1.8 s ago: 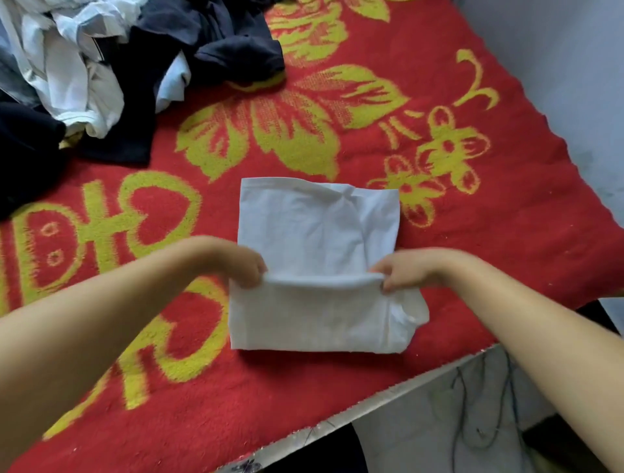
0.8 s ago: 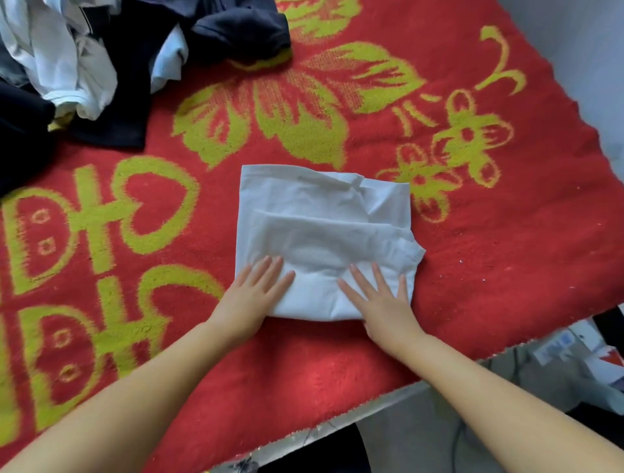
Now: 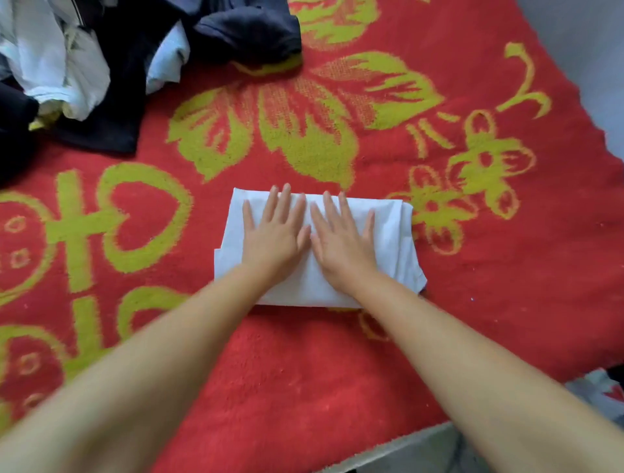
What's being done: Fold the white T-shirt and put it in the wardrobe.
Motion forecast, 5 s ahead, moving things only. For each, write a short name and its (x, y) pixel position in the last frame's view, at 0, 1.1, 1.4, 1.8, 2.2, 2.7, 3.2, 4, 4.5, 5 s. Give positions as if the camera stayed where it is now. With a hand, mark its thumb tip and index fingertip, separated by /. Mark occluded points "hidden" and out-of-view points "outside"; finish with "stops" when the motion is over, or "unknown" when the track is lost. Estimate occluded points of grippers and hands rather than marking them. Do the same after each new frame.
white T-shirt: (317, 251) (310, 256) outside hidden hidden hidden hidden outside outside outside
left hand: (303, 226)/(297, 194) (251, 263)/(288, 229) (98, 377)/(154, 300) unknown
right hand: (314, 231)/(316, 202) (378, 267)/(339, 230) (299, 327)/(241, 285) outside unknown

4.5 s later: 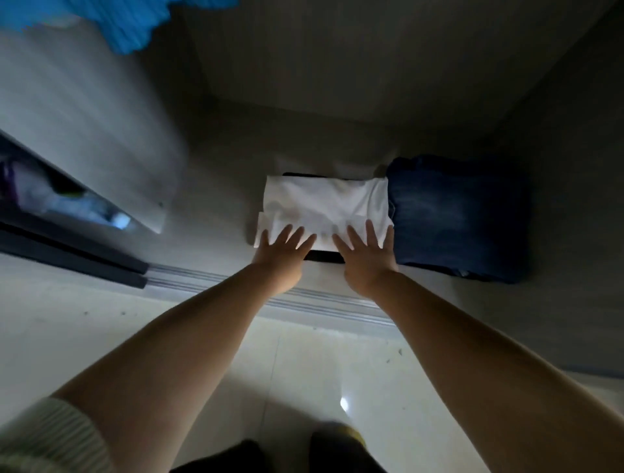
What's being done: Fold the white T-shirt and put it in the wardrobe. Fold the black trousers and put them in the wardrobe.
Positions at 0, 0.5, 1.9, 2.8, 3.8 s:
left hand: (296, 262)/(313, 229) (317, 428)/(345, 336) unknown
right hand: (351, 262)/(335, 227) (436, 429)/(402, 345) unknown

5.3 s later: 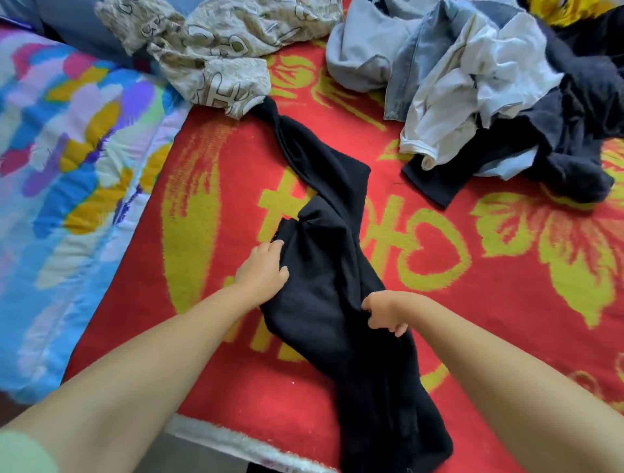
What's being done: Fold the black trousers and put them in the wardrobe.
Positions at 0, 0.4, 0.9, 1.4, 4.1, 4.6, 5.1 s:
black trousers: (336, 302) (350, 305) (346, 289) (466, 206) hidden hidden hidden
left hand: (285, 263)/(277, 239) (301, 277)/(299, 283) (297, 288)/(281, 283) (365, 28)/outside unknown
right hand: (375, 319)/(363, 313) (330, 248)/(314, 226) (337, 187)/(338, 179) unknown

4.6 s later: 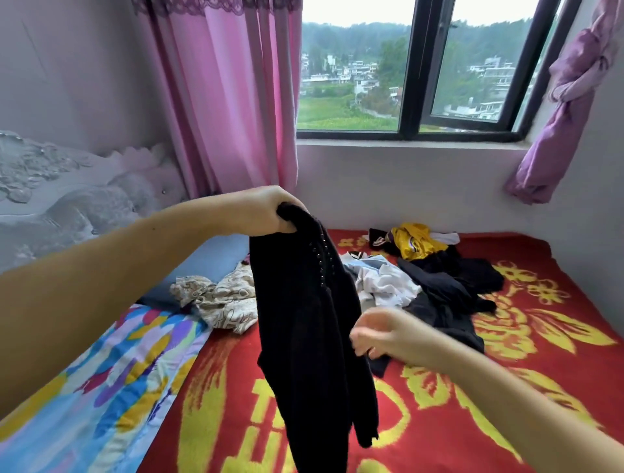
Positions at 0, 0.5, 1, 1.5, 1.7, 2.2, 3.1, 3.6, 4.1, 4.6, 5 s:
black trousers: (310, 336) (271, 293) (265, 320) (283, 314) (337, 301) (312, 407) (324, 413) (307, 420) (304, 405) (307, 398) (307, 422)
left hand: (291, 228)/(310, 232) (268, 204)/(283, 206) (244, 220)/(260, 211) (237, 240)/(245, 243) (275, 217)/(282, 219) (216, 430)/(233, 425) (318, 468)/(336, 440) outside/(340, 465) (270, 413)/(274, 404) (244, 437)/(239, 435) outside
right hand: (347, 335)/(351, 340) (300, 354)/(298, 361) (317, 380)/(331, 387) (395, 309)/(402, 320) (433, 267)/(433, 268) outside (466, 428)/(470, 426) (453, 421)/(453, 419) (332, 394)/(339, 376) (294, 444)/(312, 456) (325, 457)/(332, 458)

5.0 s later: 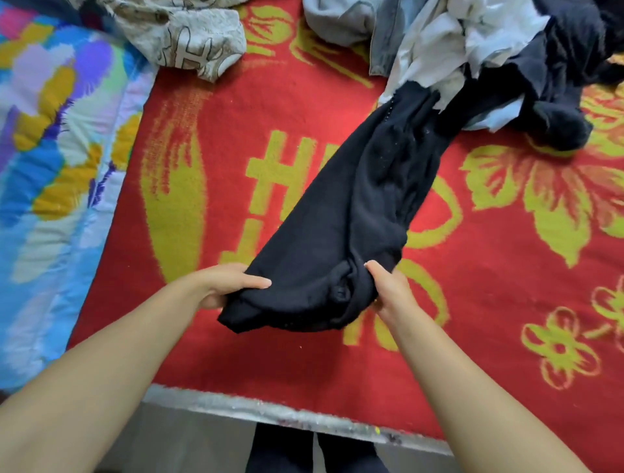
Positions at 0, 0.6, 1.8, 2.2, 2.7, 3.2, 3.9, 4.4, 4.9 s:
black trousers: (336, 224) (368, 283) (383, 254) (389, 249) (383, 244) (385, 244) (393, 265) (389, 263) (395, 262)
left hand: (271, 286)/(273, 285) (266, 371)/(320, 361) (340, 268)/(339, 272) (366, 277)/(365, 242) (372, 282)/(370, 249) (331, 293)/(372, 270) (361, 213)/(365, 206) (374, 250)/(376, 225) (380, 280)/(383, 245)
right hand: (360, 264)/(364, 261) (415, 435)/(374, 377) (428, 265)/(442, 257) (404, 282)/(411, 253) (389, 279)/(387, 255) (403, 332)/(387, 282) (445, 237)/(429, 225) (410, 255)/(414, 235) (403, 272)/(409, 239)

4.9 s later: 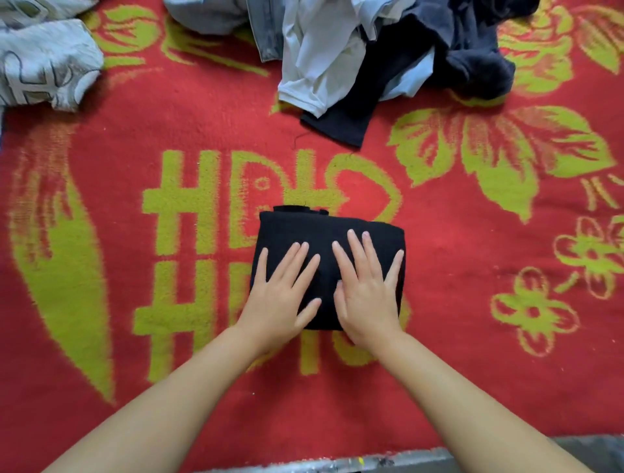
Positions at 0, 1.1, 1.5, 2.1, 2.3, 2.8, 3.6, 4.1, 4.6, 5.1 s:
black trousers: (329, 270) hidden hidden hidden hidden hidden outside outside stops
left hand: (317, 296)/(313, 253) outside/(123, 414) outside unknown
right hand: (339, 280)/(338, 240) (278, 387)/(188, 370) outside unknown

